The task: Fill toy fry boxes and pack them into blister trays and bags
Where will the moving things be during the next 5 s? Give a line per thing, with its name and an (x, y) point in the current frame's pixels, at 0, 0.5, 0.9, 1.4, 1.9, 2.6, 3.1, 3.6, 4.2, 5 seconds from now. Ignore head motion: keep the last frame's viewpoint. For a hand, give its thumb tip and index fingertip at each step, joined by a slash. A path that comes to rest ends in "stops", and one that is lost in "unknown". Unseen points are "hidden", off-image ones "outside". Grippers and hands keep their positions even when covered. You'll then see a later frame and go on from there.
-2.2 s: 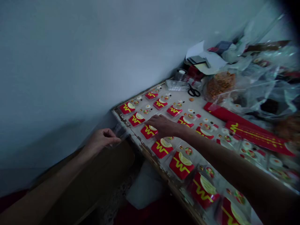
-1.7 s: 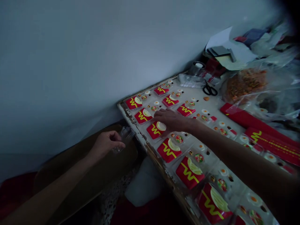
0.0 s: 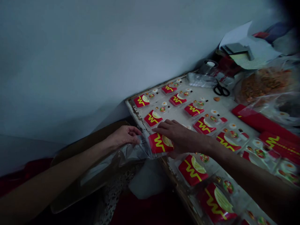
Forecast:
clear blister tray with red fry box: (167, 142) (179, 151) (219, 151) (231, 156) (220, 152) (221, 152) (224, 153) (226, 156) (253, 160) (243, 160)
clear plastic packaging bag: (117, 159) (130, 155) (169, 132) (193, 134) (186, 141) (188, 145) (188, 146) (193, 149) (198, 149) (193, 151)
left hand: (141, 143)/(140, 135) (160, 142)/(163, 137) (215, 138)/(215, 133) (225, 141)/(231, 134) (211, 142)/(212, 134) (213, 140)/(210, 135) (213, 138)/(207, 136) (218, 133)/(217, 132) (220, 141)/(215, 137) (221, 142)/(214, 138)
right hand: (168, 153)/(153, 131) (174, 164)/(166, 136) (207, 162)/(218, 132) (220, 162)/(231, 144) (212, 156)/(225, 145) (212, 153)/(222, 141) (215, 159)/(219, 143) (219, 167)/(219, 148) (236, 164)/(249, 147) (232, 169)/(235, 152)

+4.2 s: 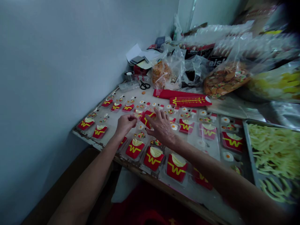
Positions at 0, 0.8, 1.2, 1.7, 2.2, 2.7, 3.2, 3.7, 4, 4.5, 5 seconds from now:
clear blister tray with red fry box: (152, 121) (155, 123) (166, 123) (167, 125) (169, 125) (156, 112) (152, 115) (150, 126) (147, 123) (142, 119) (143, 117)
clear plastic packaging bag: (129, 134) (130, 137) (126, 132) (120, 128) (116, 125) (112, 122) (118, 126) (117, 129) (121, 122) (125, 114) (137, 116)
left hand: (137, 120)/(137, 120) (140, 121)/(140, 121) (135, 126)/(138, 117) (133, 125)/(133, 118) unknown
right hand: (147, 128)/(146, 115) (153, 132)/(150, 122) (162, 130)/(161, 118) (163, 132)/(160, 122) (164, 133)/(167, 114) (154, 120)/(154, 97) (149, 125)/(150, 102) (150, 137)/(142, 116) (146, 132)/(142, 112) (141, 126)/(145, 109) (152, 117)/(162, 102)

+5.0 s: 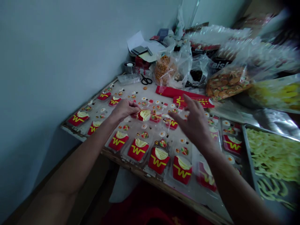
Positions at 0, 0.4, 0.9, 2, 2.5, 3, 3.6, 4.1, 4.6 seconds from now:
clear blister tray with red fry box: (149, 116) (152, 118) (122, 120) (144, 134) (156, 128) (148, 120) (153, 108) (160, 112) (125, 117)
clear plastic packaging bag: (142, 115) (147, 117) (119, 121) (138, 135) (143, 129) (140, 120) (129, 104) (69, 107) (73, 119)
left hand: (140, 112)/(140, 111) (149, 120)/(150, 120) (138, 135)/(141, 132) unknown
right hand: (163, 118)/(173, 101) (163, 127)/(163, 130) (141, 127)/(143, 128) (165, 127)/(168, 132) (174, 122)/(175, 124) (170, 118)/(171, 118) (173, 106)/(169, 106) (174, 108)/(175, 110) (138, 107)/(138, 106)

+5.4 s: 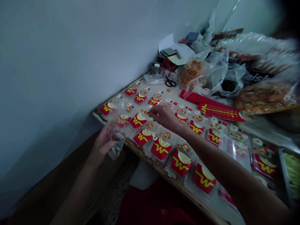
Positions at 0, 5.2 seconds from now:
right hand: (150, 117)/(149, 114) outside

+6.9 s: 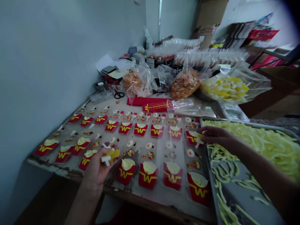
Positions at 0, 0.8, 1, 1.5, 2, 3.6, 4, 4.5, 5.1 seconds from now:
handful of yellow and white toy bottles: (111, 156) (198, 196) (194, 181) (190, 183) (193, 183) (151, 153) (157, 147) (150, 131) (144, 116)
yellow toy bottle with white cap: (199, 139) (203, 149) (208, 154) (205, 154) hidden hidden hidden hidden hidden
yellow toy bottle with white cap: hidden hidden hidden hidden hidden hidden (187, 155) (176, 153) (185, 150)
left hand: (112, 149)/(109, 144) (201, 200)/(202, 181) (202, 185)/(205, 171) (196, 186)/(199, 174) (198, 189)/(199, 177) (154, 150)/(155, 143) (162, 145)/(162, 141) unknown
right hand: (203, 138)/(201, 133) (203, 151)/(201, 147) (207, 154)/(204, 151) (205, 154)/(202, 151) (205, 155)/(204, 153) unknown

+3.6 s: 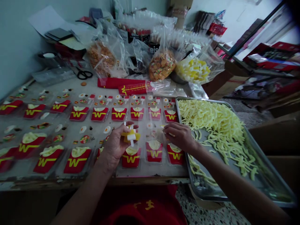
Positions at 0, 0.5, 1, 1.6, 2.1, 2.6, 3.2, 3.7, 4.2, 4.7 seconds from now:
handful of yellow and white toy bottles: (131, 134) (136, 128) (128, 113) (118, 97) (128, 128) (124, 129) (110, 130) (114, 134) (92, 133) (79, 141)
yellow toy bottle with white cap: hidden (165, 130) (155, 130) (162, 127) (159, 130) hidden hidden hidden hidden hidden
yellow toy bottle with white cap: hidden hidden hidden hidden hidden hidden hidden (122, 135) (111, 121) (116, 129)
left hand: (133, 130)/(134, 124) (142, 125)/(141, 121) unknown

